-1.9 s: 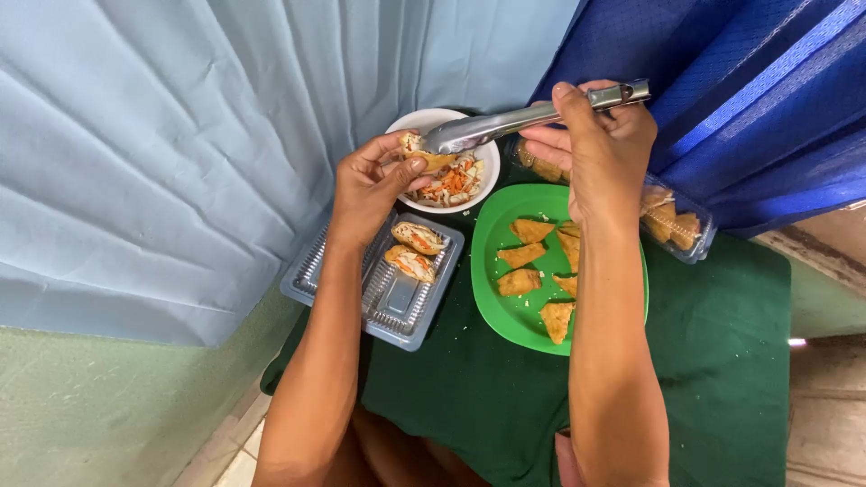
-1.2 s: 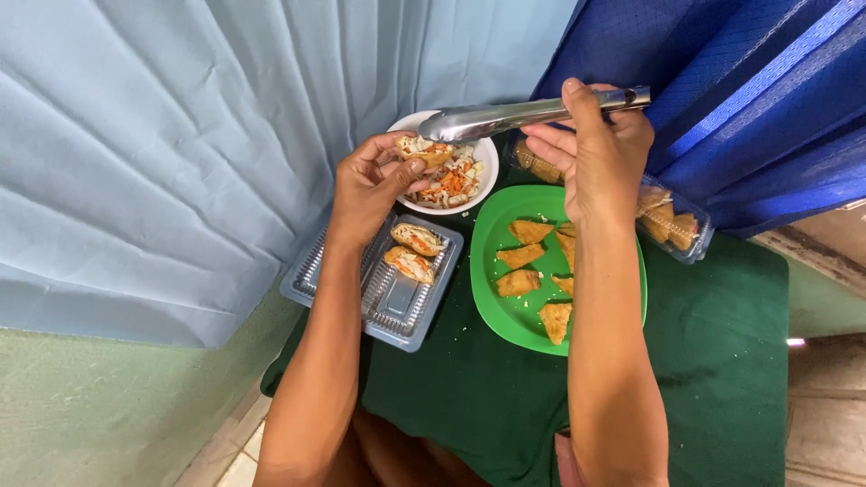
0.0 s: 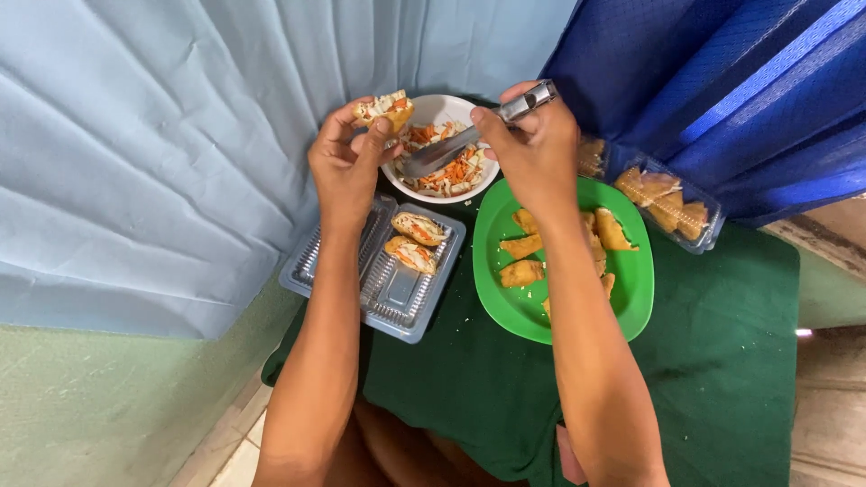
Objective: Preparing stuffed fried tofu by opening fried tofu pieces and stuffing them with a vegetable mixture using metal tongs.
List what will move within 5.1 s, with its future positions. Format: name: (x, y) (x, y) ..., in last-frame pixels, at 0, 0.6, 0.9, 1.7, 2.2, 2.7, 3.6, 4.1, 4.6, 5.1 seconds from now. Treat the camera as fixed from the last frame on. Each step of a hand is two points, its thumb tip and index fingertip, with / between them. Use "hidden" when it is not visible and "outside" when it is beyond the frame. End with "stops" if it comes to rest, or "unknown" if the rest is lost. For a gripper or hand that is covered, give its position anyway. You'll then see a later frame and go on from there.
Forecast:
metal tongs: (479, 131) (532, 108) (508, 120) (580, 86) (565, 92) (534, 99) (529, 98) (537, 98) stops
stuffed fried tofu piece: (384, 111) (386, 113) (386, 115) (419, 133) (421, 135) stops
left hand: (384, 124)/(372, 101) (385, 126)/(374, 102) (386, 127)/(374, 104) (415, 154)/(411, 121) stops
right hand: (478, 119)/(501, 103) (536, 93)/(563, 81) (503, 111)/(526, 96) (601, 68)/(641, 49) (578, 88)/(624, 55) (581, 72)/(581, 74) (570, 72)/(575, 69) (583, 70)/(587, 70) (586, 68)/(585, 72) (589, 68)/(592, 68)

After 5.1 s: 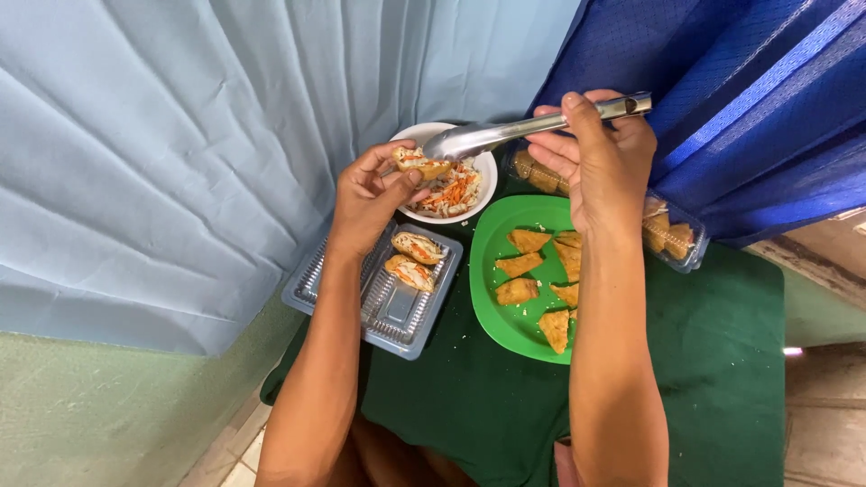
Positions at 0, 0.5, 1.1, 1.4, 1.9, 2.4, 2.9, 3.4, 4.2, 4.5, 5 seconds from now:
metal tongs: (536, 124) (526, 127) (512, 130) (507, 135) (507, 130) (537, 122) (506, 143) (509, 142) (523, 125) (517, 125) (517, 127)
stuffed fried tofu piece: (422, 164) (426, 170) (424, 165) (419, 161) (414, 158) (403, 148) (389, 138) (389, 139) (418, 158) stops
left hand: (416, 178)/(412, 145) (416, 173)/(419, 147) (415, 171)/(409, 147) (412, 167)/(405, 143) (416, 171)/(405, 143) (407, 159)/(391, 135) (395, 155)/(385, 136) (396, 156)/(385, 133) (419, 175)/(412, 142) stops
right hand: (577, 100)/(580, 99) (554, 105)/(574, 93) (552, 104)/(565, 110) (544, 110)/(555, 118) (549, 104)/(560, 112) (582, 94)/(596, 104) (505, 129)/(531, 121) (506, 130)/(533, 120) (554, 105)/(573, 101) (545, 106)/(566, 102) (545, 107)/(565, 105)

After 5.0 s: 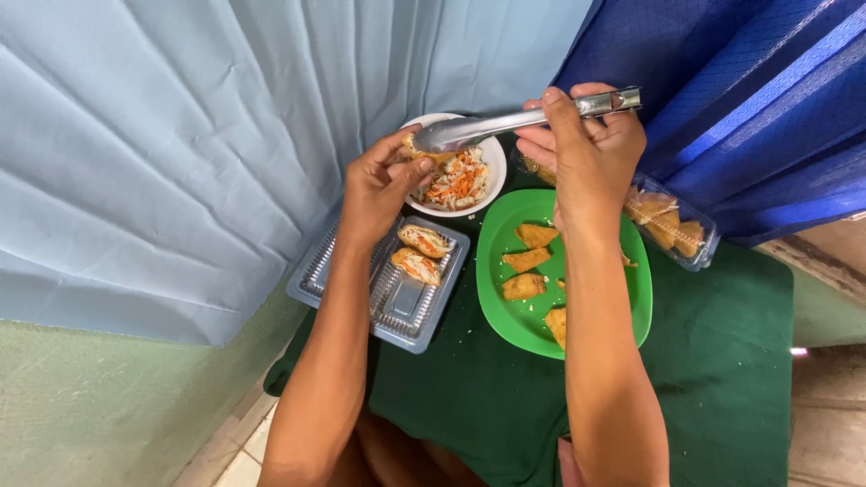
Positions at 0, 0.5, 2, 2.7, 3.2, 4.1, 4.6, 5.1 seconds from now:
metal tongs: (525, 118) (527, 116) (490, 143) (497, 139) (491, 142) (507, 134) (576, 113) (581, 113)
stuffed fried tofu piece: (428, 150) (427, 149) (393, 130) (393, 130) (394, 131) (394, 131) (411, 139) (411, 141)
left hand: (427, 165)/(419, 129) (425, 164)/(418, 130) (396, 142)/(385, 120) (397, 143)/(386, 122) (398, 144)/(387, 123) (397, 142)/(386, 121) (412, 160)/(404, 129) (412, 160)/(404, 129)
right hand: (555, 97)/(575, 95) (560, 95)/(577, 90) (481, 145)/(501, 118) (492, 135)/(516, 111) (485, 143)/(502, 118) (503, 130)/(528, 107) (607, 101)/(628, 86) (597, 103)/(633, 83)

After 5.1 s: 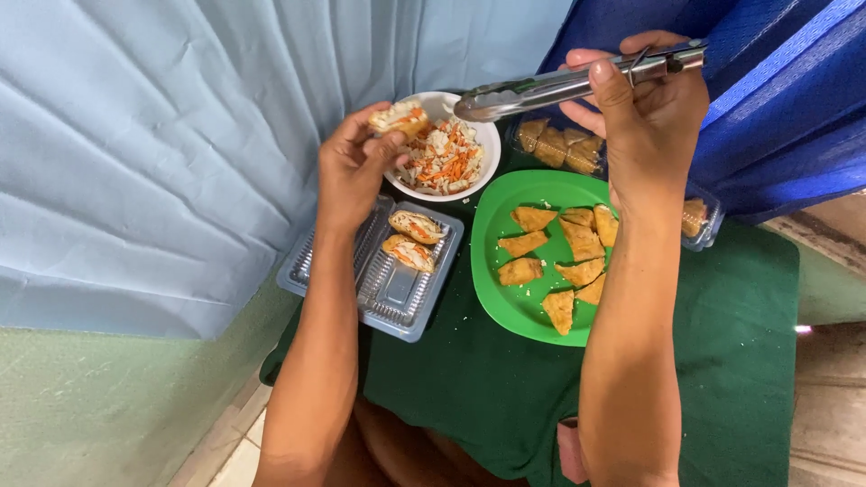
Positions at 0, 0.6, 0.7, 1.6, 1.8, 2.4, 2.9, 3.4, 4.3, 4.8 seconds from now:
metal tongs: (579, 82) (553, 104) (548, 108) (577, 90) (569, 92) (536, 96) (536, 91) (529, 98) (536, 90) (525, 97)
stuffed fried tofu piece: (399, 119) (388, 113) (389, 113) (424, 138) (424, 140) (419, 134) stops
left hand: (401, 139)/(391, 106) (392, 131)/(381, 101) (392, 131)/(382, 102) (417, 153)/(413, 110) stops
right hand: (597, 70)/(635, 48) (551, 91)/(583, 67) (544, 97)/(571, 72) (598, 76)/(633, 46) (583, 82)/(619, 51) (586, 66)/(584, 66) (591, 64)/(585, 66) (578, 67)/(577, 68) (586, 62)/(590, 63) (569, 68)/(572, 68)

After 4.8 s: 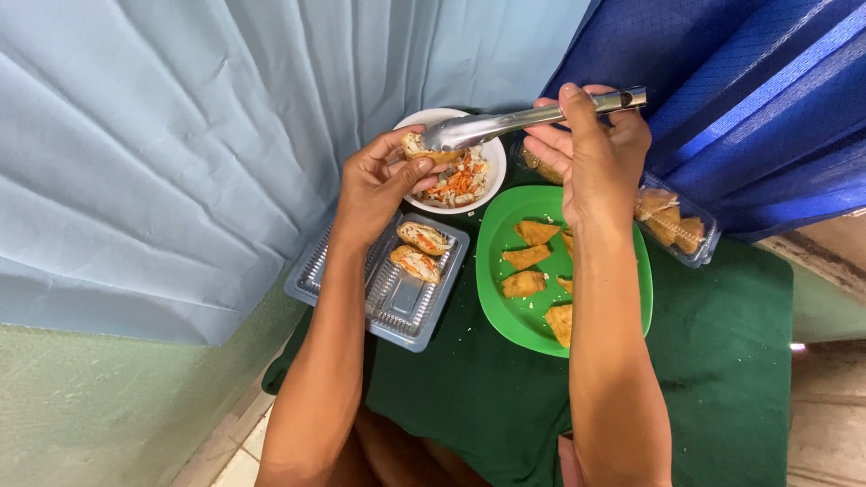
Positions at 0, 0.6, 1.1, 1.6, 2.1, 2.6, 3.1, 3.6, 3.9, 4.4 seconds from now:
metal tongs: (532, 118) (530, 126) (557, 112) (556, 112) (554, 110) (557, 109) (552, 111) (532, 118) (521, 122) (516, 130)
right hand: (574, 92)/(576, 93) (567, 98)/(570, 102) (607, 86)/(603, 88) (599, 85)/(607, 87) (599, 84)/(608, 82) (599, 82)/(613, 78) (592, 84)/(606, 78) (572, 91)/(580, 88) (564, 89)/(577, 97) (555, 101)/(561, 112)

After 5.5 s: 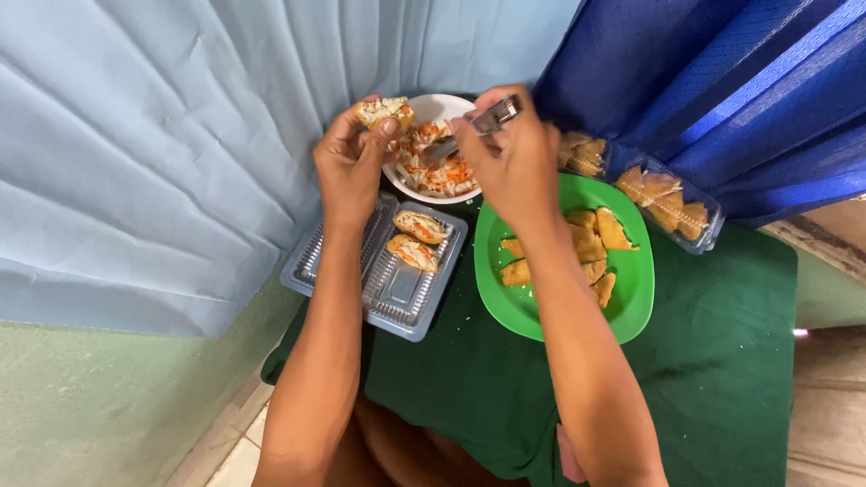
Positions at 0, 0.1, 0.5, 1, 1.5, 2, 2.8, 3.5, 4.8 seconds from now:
metal tongs: (471, 131) (492, 120) (446, 143) (508, 123) (505, 113) (492, 126) (525, 128) (521, 113) (488, 123)
right hand: (457, 125)/(476, 112) (477, 113)/(500, 101) (429, 143)/(450, 126) (508, 105)/(531, 110) (505, 97)/(533, 90) (500, 107)/(518, 111) (527, 101)/(546, 112) (519, 95)/(539, 96) (476, 118)/(494, 107)

